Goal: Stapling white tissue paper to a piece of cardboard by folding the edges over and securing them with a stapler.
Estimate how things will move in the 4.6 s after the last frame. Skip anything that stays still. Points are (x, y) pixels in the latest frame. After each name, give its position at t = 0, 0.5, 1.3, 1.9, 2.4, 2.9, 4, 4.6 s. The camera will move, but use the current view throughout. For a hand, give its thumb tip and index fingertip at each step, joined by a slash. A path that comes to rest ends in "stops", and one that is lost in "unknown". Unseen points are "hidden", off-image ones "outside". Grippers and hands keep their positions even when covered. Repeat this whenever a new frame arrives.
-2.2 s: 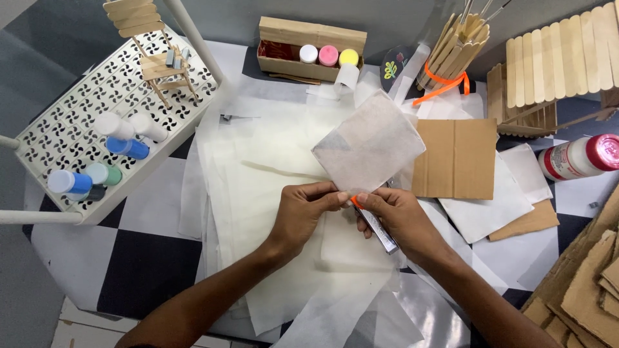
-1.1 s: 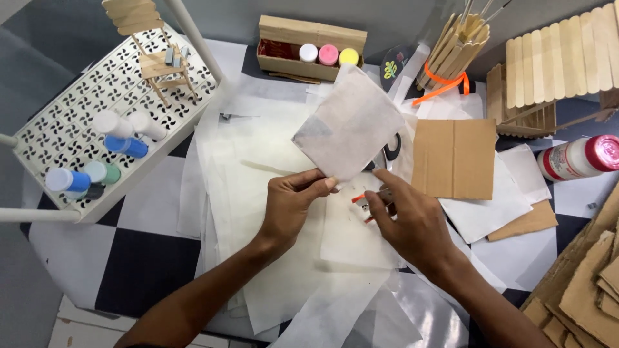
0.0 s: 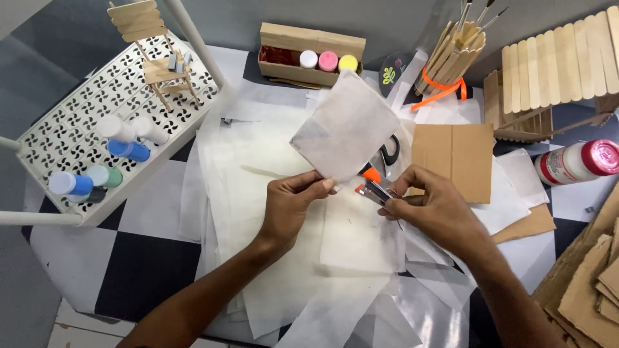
tissue-covered cardboard piece: (345, 131) (354, 137) (367, 143) (371, 151) (369, 151) (365, 151) (364, 156) (351, 140)
metal stapler with orange tips: (379, 191) (369, 210) (373, 222) (378, 222) (377, 222) (376, 221) (371, 225) (381, 205)
left hand: (334, 181)/(332, 172) (342, 188)/(340, 178) (352, 194)/(348, 182) (356, 201)/(354, 190) (357, 202)/(356, 193) (355, 200)/(354, 188) (364, 202)/(357, 201) (337, 183)/(344, 188)
right hand: (388, 209)/(396, 198) (367, 200)/(367, 197) (358, 204)/(352, 213) (365, 199)/(371, 221) (358, 196)/(363, 219) (363, 194)/(365, 215) (356, 201)/(361, 219) (375, 187)/(369, 210)

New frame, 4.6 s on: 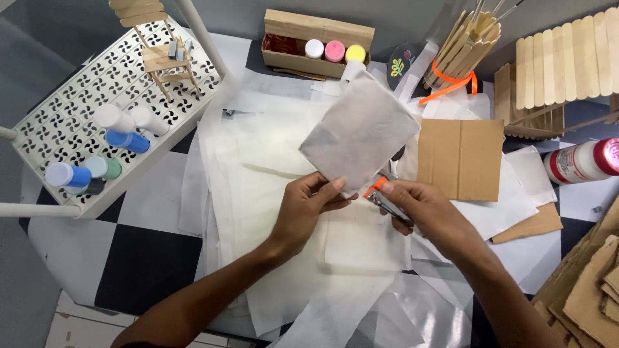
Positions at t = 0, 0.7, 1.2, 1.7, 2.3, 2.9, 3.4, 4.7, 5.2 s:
tissue-covered cardboard piece: (359, 134) (374, 142) (350, 132) (361, 146) (343, 149) (332, 160) (335, 166) (357, 159) (342, 152)
metal stapler with orange tips: (388, 202) (407, 183) (435, 174) (439, 174) (409, 193) (408, 195) (410, 187) (424, 200) (431, 197)
left hand: (344, 178)/(350, 184) (350, 188)/(352, 193) (307, 153)/(317, 146) (310, 153)/(317, 137) (359, 189)/(358, 182) (362, 187)/(350, 174) (358, 195)/(349, 181) (352, 188)/(351, 177) (335, 163)/(332, 152)
right hand: (383, 184)/(375, 206) (370, 189)/(388, 175) (408, 166)/(423, 150) (400, 171)/(424, 152) (370, 192)/(393, 178) (366, 194)/(394, 179) (372, 187)/(394, 172) (393, 190)/(414, 182) (396, 191)/(416, 181)

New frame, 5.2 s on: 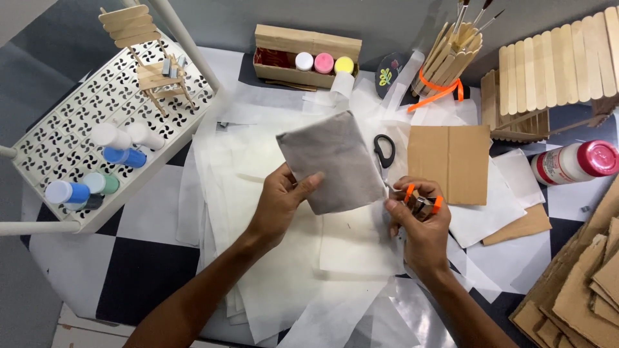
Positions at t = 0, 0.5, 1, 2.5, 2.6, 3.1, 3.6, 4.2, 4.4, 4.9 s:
tissue-covered cardboard piece: (332, 163) (317, 157) (348, 215) (325, 214) (324, 215) (325, 219) (322, 207) (330, 220) (309, 199) (303, 204)
metal stapler with orange tips: (418, 205) (363, 215) hidden (382, 220) stops
black-handled scissors: (383, 160) (383, 160) (383, 160) (403, 151) (413, 147) (360, 155) (326, 157) (339, 162) (377, 153) (371, 165)
left hand: (325, 175)/(323, 163) (307, 172)/(305, 161) (339, 221)/(340, 215) (327, 180)/(332, 171) (324, 183)/(329, 178) (318, 175)/(335, 163) (318, 167)/(332, 160) (330, 182)/(341, 168) (303, 164)/(311, 164) (305, 167)/(310, 167)
right hand: (385, 200)/(404, 189) (354, 223)/(362, 196) (396, 204)/(383, 198) (383, 164)/(410, 120) (394, 160)/(432, 114) (354, 194)/(359, 191) (376, 192)/(354, 176) (365, 192)/(359, 161) (377, 187)/(382, 145) (394, 187)/(380, 151)

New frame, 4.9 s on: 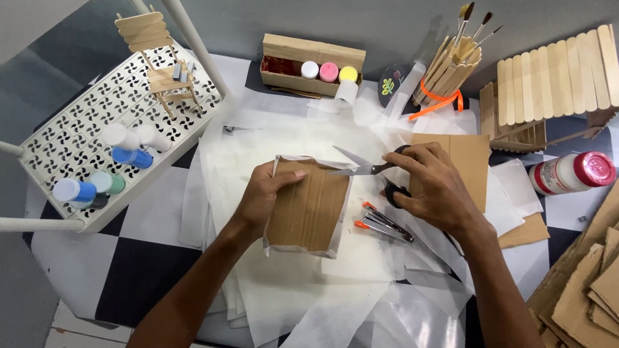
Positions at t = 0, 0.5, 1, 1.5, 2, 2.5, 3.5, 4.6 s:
tissue-covered cardboard piece: (309, 207) (307, 210) (308, 209) (305, 184) (315, 165) (323, 177) (285, 150) (295, 152)
black-handled scissors: (375, 170) (376, 175) (382, 169) (368, 175) (380, 165) (382, 164) (366, 176) (390, 163)
left hand: (311, 170)/(315, 171) (314, 176)/(319, 176) (311, 176)/(314, 179) (292, 153)/(294, 144) (285, 159)/(270, 148) (306, 176)/(296, 152) (271, 151)/(255, 132) (286, 151)/(268, 140)
right hand: (396, 192)/(383, 157) (406, 190)/(386, 161) (407, 187)/(390, 159) (352, 210)/(358, 167) (359, 199)/(369, 164) (366, 192)/(374, 159) (388, 204)/(371, 172) (407, 189)/(404, 156)

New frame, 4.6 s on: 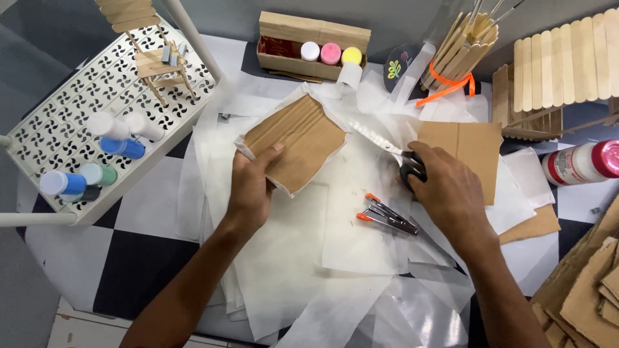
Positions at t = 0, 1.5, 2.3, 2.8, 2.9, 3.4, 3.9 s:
tissue-covered cardboard piece: (293, 141) (349, 155) (374, 174) (357, 150) (369, 157) (346, 192) (345, 183)
black-handled scissors: (395, 153) (400, 195) stops
left hand: (284, 141)/(265, 128) (308, 176)/(323, 169) (324, 180)/(342, 179) (323, 189)/(328, 177) (335, 199)/(339, 187) (334, 186)/(336, 155) (342, 194)/(333, 193)
right hand: (413, 180)/(410, 145) (391, 167)/(413, 150) (404, 163)/(423, 146) (398, 170)/(404, 171) (363, 202)/(366, 197) (367, 197)/(366, 187) (361, 192)/(361, 177)

